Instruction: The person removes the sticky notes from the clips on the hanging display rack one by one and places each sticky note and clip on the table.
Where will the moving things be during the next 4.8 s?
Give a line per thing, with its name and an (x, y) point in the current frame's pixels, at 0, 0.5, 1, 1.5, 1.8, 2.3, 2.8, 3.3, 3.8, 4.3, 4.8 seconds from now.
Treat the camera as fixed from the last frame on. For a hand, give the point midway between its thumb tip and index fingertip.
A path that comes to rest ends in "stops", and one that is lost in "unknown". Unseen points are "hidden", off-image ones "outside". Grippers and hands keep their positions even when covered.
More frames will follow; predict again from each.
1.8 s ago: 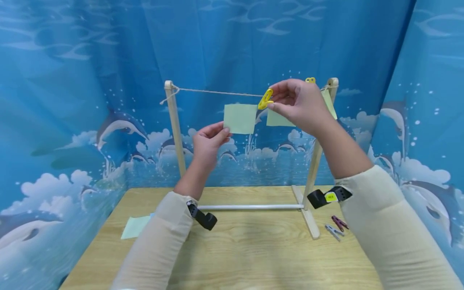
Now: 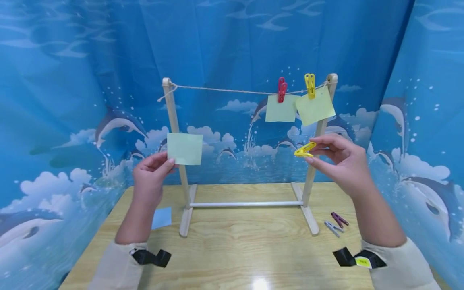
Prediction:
pale green sticky note: (185, 149) (170, 161) (151, 172) (143, 184) (137, 192) (128, 202) (124, 210) (116, 215) (111, 222) (111, 226) (111, 227)
yellow clothespin: (305, 150) (315, 163) (327, 177) (337, 189) (341, 194) (346, 202) (349, 207) (353, 214) (355, 219) (352, 225) (354, 228)
left hand: (171, 153) (157, 167) (140, 178) (131, 192) (126, 198) (116, 211) (109, 219) (100, 225) (95, 232) (95, 235) (95, 238)
right hand: (309, 151) (319, 161) (331, 177) (340, 189) (344, 195) (349, 204) (353, 211) (356, 218) (357, 225) (356, 231) (359, 231)

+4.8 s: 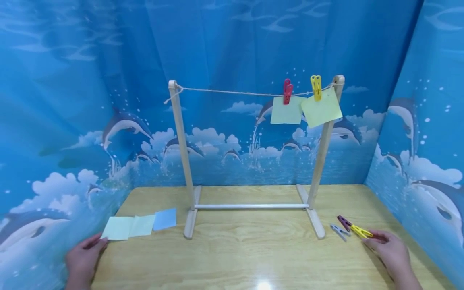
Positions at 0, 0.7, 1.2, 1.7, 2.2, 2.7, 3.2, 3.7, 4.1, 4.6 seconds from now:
left hand: (101, 238) (97, 235) (116, 220) (143, 206) (166, 197) (184, 188) (208, 179) (234, 166) (255, 150) (270, 128)
right hand: (366, 235) (368, 234) (358, 218) (348, 204) (337, 192) (332, 179) (327, 159) (320, 136) (313, 105) (297, 84)

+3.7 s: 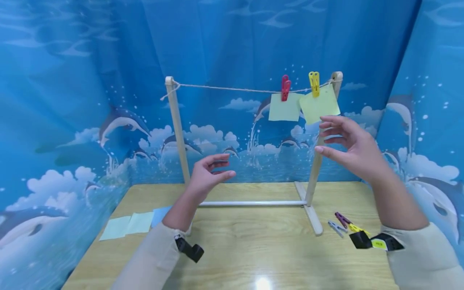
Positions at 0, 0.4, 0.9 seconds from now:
left hand: (232, 164) (253, 147) (268, 126)
right hand: (318, 133) (311, 102) (295, 80)

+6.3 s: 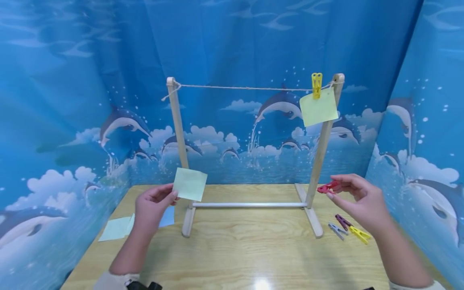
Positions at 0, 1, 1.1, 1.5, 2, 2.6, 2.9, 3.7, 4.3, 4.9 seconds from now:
pale green sticky note: (190, 184) (163, 219) (163, 222) (163, 228) (163, 232) (161, 235) stops
red clothespin: (328, 188) (344, 223) (345, 226) (348, 237) (352, 245) (348, 247) stops
left hand: (175, 187) (151, 225) (150, 227) (150, 234) (149, 239) (149, 241) (147, 238) (175, 213) (215, 195) (244, 181)
right hand: (329, 187) (345, 223) (345, 227) (350, 239) (351, 247) (349, 246) (349, 237) (334, 210) (334, 184) (339, 155)

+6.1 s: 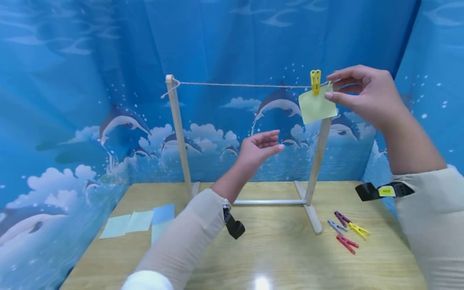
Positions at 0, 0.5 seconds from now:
left hand: (282, 138) (294, 121)
right hand: (327, 85) (327, 66)

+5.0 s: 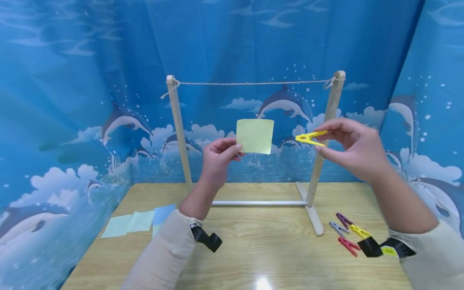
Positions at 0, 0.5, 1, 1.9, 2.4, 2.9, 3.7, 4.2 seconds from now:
pale yellow sticky note: (254, 136) (235, 149) (214, 165) (171, 185) (155, 196) (144, 208) (138, 229) (136, 237)
yellow clothespin: (311, 139) (314, 152) (325, 167) (354, 187) (365, 200) (372, 213) (377, 230) (377, 236)
left hand: (241, 142) (222, 153) (201, 167) (158, 189) (140, 201) (130, 213) (126, 235) (123, 244)
right hand: (316, 139) (320, 153) (331, 170) (358, 189) (367, 202) (375, 217) (382, 235) (380, 239)

